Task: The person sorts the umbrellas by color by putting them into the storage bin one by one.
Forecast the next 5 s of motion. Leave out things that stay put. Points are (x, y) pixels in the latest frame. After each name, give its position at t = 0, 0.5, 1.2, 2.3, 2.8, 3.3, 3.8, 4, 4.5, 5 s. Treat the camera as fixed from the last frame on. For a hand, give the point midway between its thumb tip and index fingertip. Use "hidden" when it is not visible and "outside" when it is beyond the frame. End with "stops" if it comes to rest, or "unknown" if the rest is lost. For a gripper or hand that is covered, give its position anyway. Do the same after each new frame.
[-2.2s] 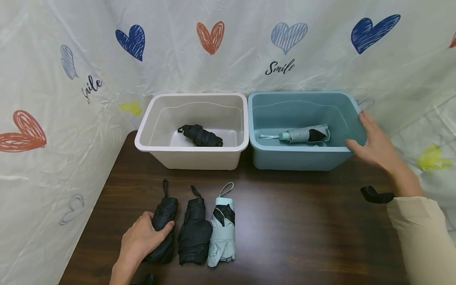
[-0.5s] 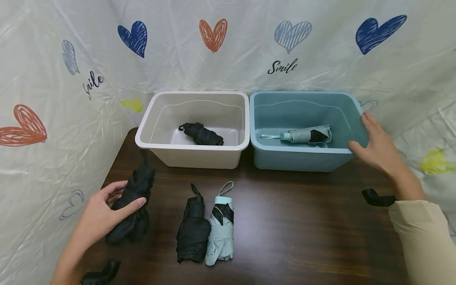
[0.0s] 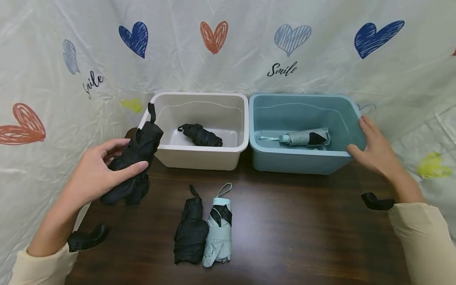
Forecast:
black folded umbrella: (133, 164) (156, 122) (175, 114) (178, 119) (187, 142) stops
left hand: (143, 153) (167, 116) (186, 113) (188, 120) (183, 126) (181, 135) (181, 146) (176, 153) (185, 190) (197, 217)

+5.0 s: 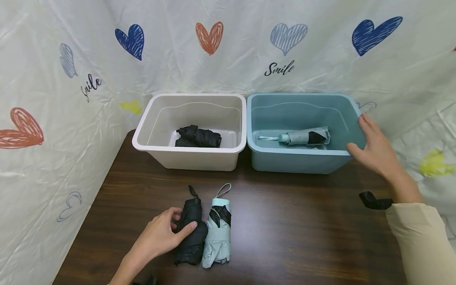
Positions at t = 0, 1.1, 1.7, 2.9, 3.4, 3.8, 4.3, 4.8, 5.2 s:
black folded umbrella: (190, 233) (190, 232) (191, 232) (185, 231) (183, 226) (181, 215) (179, 190) (184, 157) (189, 140)
left hand: (195, 217) (197, 224) (198, 225) (192, 223) (191, 216) (189, 205) (187, 181) (190, 153) (196, 136)

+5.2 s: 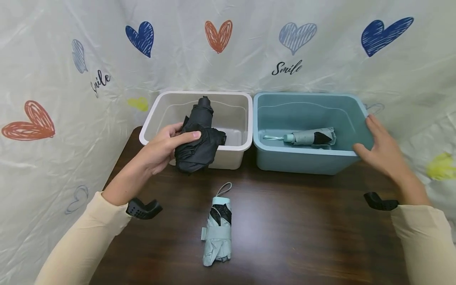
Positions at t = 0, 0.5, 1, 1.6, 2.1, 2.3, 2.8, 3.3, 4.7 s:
black folded umbrella: (197, 137) (201, 120) (211, 111) (219, 111) (234, 135) stops
left hand: (204, 134) (208, 114) (220, 104) (230, 108) (220, 102) (215, 104) (211, 121) (211, 143) (213, 204)

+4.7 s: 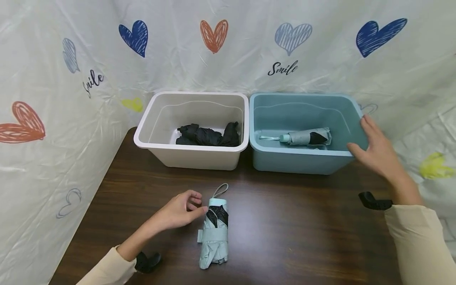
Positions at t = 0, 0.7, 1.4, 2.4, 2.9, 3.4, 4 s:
light blue folded umbrella: (214, 233) (215, 233) (216, 232) (219, 232) (221, 231) (220, 231) (219, 224)
left hand: (210, 206) (219, 220) (222, 225) (227, 231) (228, 232) (227, 230) (229, 223)

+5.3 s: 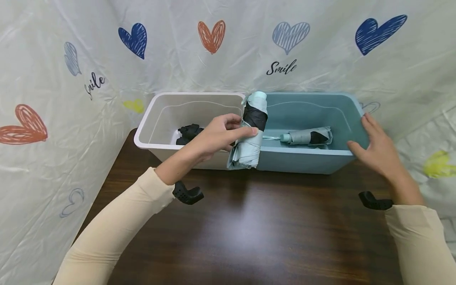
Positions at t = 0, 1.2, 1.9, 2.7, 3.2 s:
light blue folded umbrella: (249, 131) (268, 108) (272, 137) stops
left hand: (257, 126) (273, 105) (250, 105) (219, 127) (210, 151)

